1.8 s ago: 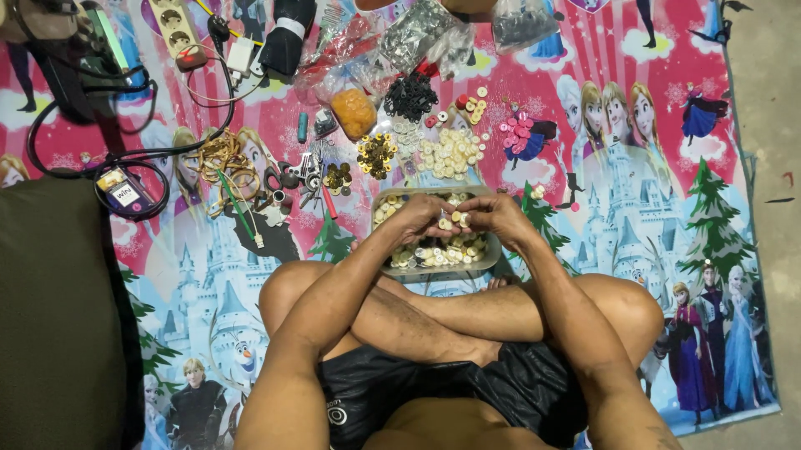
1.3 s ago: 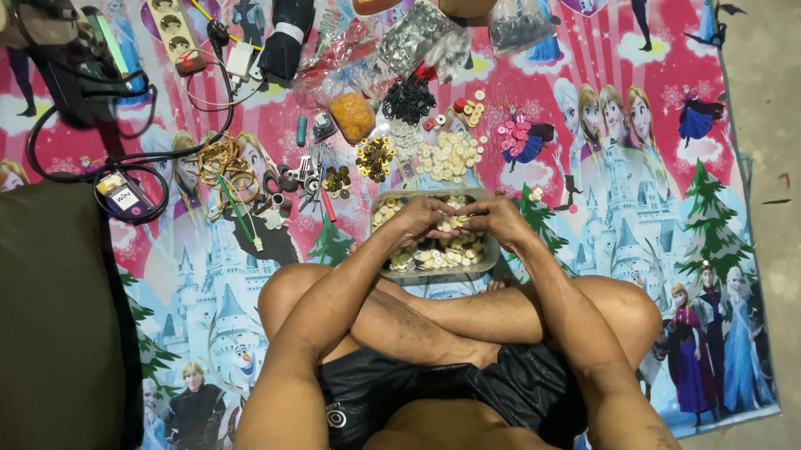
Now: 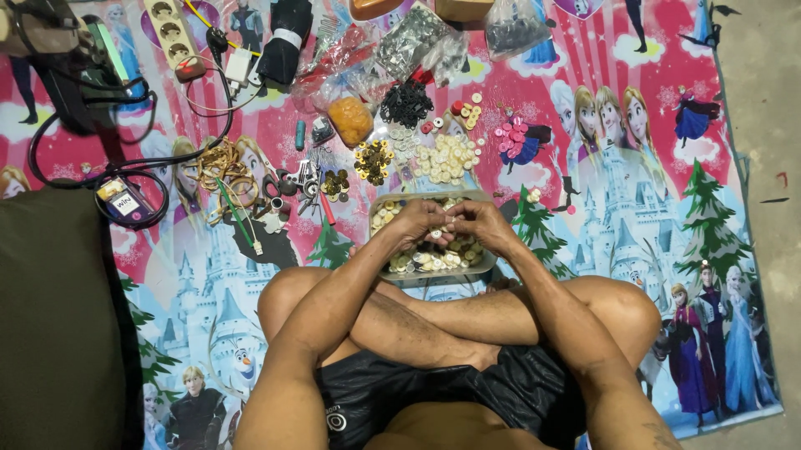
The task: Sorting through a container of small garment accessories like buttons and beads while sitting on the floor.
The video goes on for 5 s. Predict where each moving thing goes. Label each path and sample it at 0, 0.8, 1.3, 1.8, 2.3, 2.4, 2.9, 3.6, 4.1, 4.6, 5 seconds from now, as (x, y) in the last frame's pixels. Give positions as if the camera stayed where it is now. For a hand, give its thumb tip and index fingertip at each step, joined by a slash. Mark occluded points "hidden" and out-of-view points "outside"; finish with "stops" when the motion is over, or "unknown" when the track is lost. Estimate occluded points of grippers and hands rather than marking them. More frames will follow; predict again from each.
handful of cream and white buttons: (438, 233) (438, 232) (436, 234) (441, 222) (444, 221) (444, 220) (449, 218) (442, 223) stops
left hand: (451, 219)/(449, 219) (453, 216)/(447, 218) (454, 217)/(447, 219) (448, 209)/(450, 210) (445, 209)/(448, 205) (445, 205)/(448, 205) (446, 215)/(444, 206) (444, 208)/(451, 208) (441, 216)/(449, 208) (443, 208)/(452, 202) (440, 208)/(453, 201)
right hand: (447, 226)/(448, 212) (446, 226)/(448, 210) (441, 230)/(444, 212) (459, 207)/(458, 200) (460, 211)/(458, 205) (459, 211)/(458, 205) (455, 213)/(457, 209) (453, 217)/(454, 209) (454, 216)/(456, 210) (450, 218)/(453, 209) (455, 213)/(453, 204)

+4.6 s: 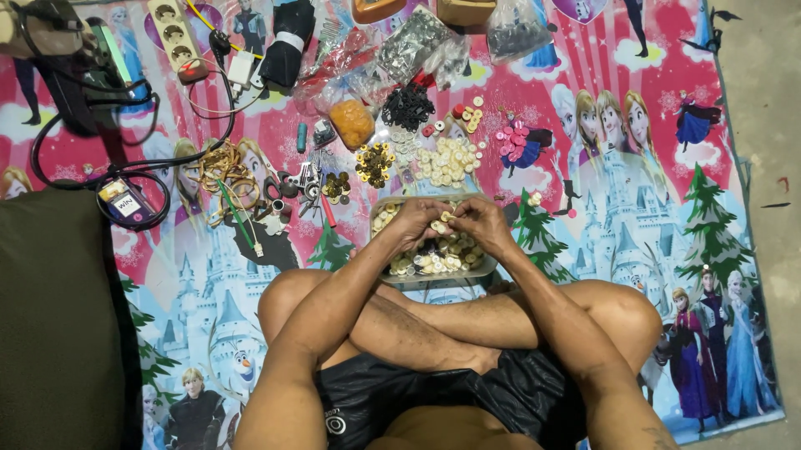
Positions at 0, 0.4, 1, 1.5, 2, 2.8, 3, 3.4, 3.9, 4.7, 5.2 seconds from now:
handful of cream and white buttons: (442, 224) (443, 222) (442, 224) (442, 219) (445, 215) (438, 210) (437, 210) (435, 210) (445, 188) (440, 181) (439, 184)
left hand: (444, 211)/(452, 206) (440, 212)/(454, 205) (439, 215)/(456, 204) (440, 218)/(457, 205) (446, 218)/(458, 204) (452, 212)/(454, 197) (454, 213)/(453, 199) (455, 214)/(452, 199) (437, 181)/(446, 175) (423, 174)/(440, 167) (425, 189)/(434, 170)
right hand: (450, 222)/(453, 213) (455, 217)/(453, 208) (447, 227)/(447, 214) (450, 220)/(453, 211) (460, 206)/(465, 203) (451, 217)/(455, 213) (446, 218)/(448, 211) (441, 216)/(443, 208) (470, 177)/(472, 179) (483, 117)/(485, 120) (473, 161)/(460, 159)

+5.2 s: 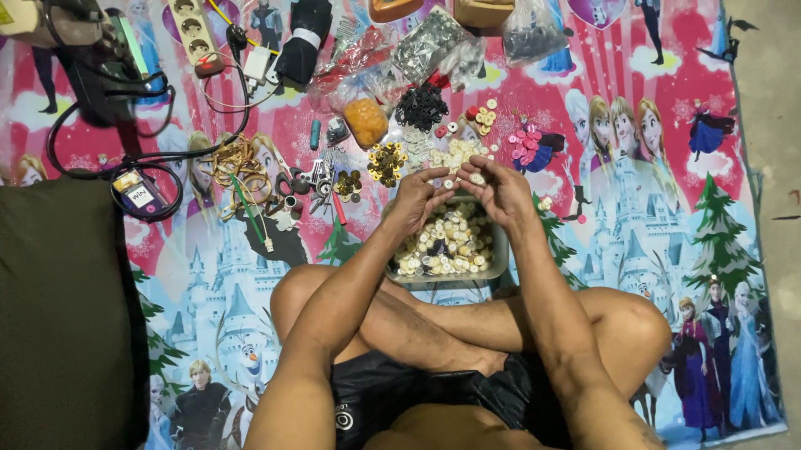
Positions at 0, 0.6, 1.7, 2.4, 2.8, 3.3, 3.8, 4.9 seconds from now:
handful of cream and white buttons: (451, 184) (459, 185) (450, 189) (436, 185) (435, 180) (444, 177) (438, 186) (444, 180)
left hand: (437, 188)/(446, 170) (445, 182)/(449, 168) (444, 189)/(445, 187) (416, 159)/(448, 166) (415, 158)/(446, 164) (440, 182)/(443, 171) (433, 178)/(437, 178) (441, 180)/(442, 173)
right hand: (487, 162)/(473, 159) (477, 184)/(466, 164) (462, 185)/(458, 178) (469, 164)/(464, 155) (437, 187)/(442, 174) (448, 175)/(450, 170) (462, 169)/(461, 172) (447, 177)/(450, 171)

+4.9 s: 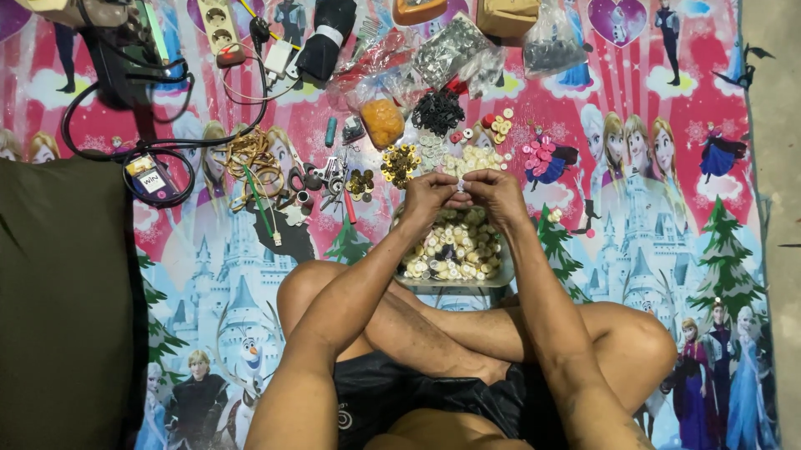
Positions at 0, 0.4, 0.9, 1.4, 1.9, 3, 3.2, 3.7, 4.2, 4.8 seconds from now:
left hand: (457, 186)/(458, 180) (456, 189)/(458, 184) (468, 228)/(465, 231) (457, 226)/(455, 227) (450, 226)/(457, 227) (440, 234)/(442, 237) stops
right hand: (463, 183)/(466, 178) (464, 191)/(467, 184) (484, 164)/(487, 163) (512, 184)/(516, 184) (503, 205)/(499, 203) (467, 243)/(463, 223) (464, 245)/(457, 221) (459, 245)/(456, 231) (454, 230)/(460, 232) (459, 240)/(455, 228)

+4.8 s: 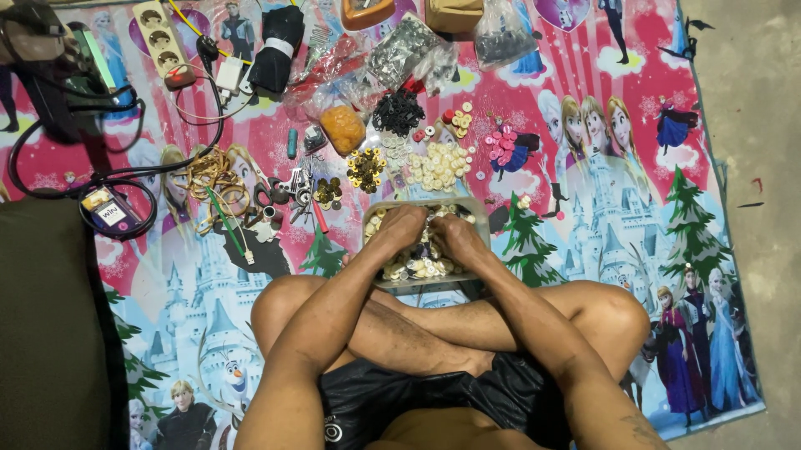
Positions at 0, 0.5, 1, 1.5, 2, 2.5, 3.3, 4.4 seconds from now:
left hand: (416, 232)/(419, 235) (441, 210)/(444, 221) (436, 216)/(443, 216) (444, 226)/(447, 220) (421, 208)/(442, 215) (425, 209)/(442, 219) (431, 210)/(449, 229) (441, 231)/(445, 224)
right hand: (434, 238)/(429, 227) (439, 237)/(436, 224) (455, 239)/(449, 226) (459, 232)/(456, 221) (451, 231)/(448, 217) (444, 238)/(445, 217) (445, 227)/(446, 225) (490, 205)/(492, 203)

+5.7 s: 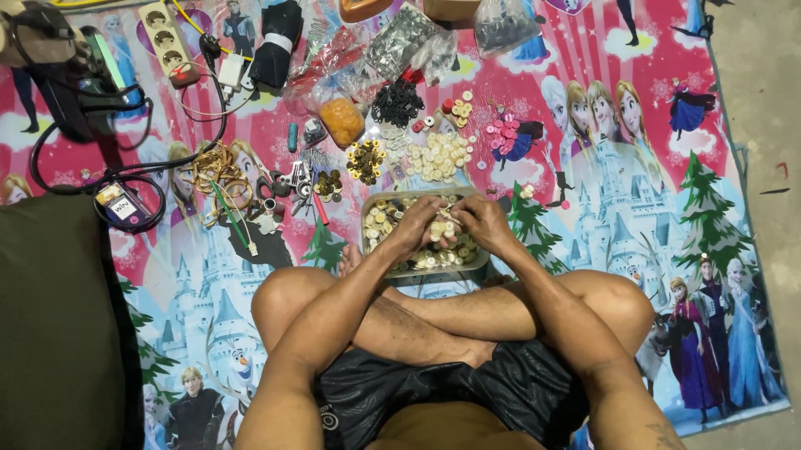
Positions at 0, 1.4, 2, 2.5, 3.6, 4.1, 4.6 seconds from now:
handful of cream buttons: (442, 230) (440, 226) (441, 219) (438, 213) (437, 147) (432, 147) hidden
left hand: (440, 202)/(448, 202) (448, 228)/(451, 216) (436, 211)/(452, 204) (439, 222)/(448, 201) (418, 194)/(416, 181) (413, 211)/(411, 204) (414, 213)/(412, 204)
right hand: (454, 213)/(450, 210) (499, 194)/(493, 191) (496, 191)/(497, 188) (449, 213)/(445, 201) (441, 162)/(434, 144) (440, 151)/(433, 143) (430, 160)/(423, 157)

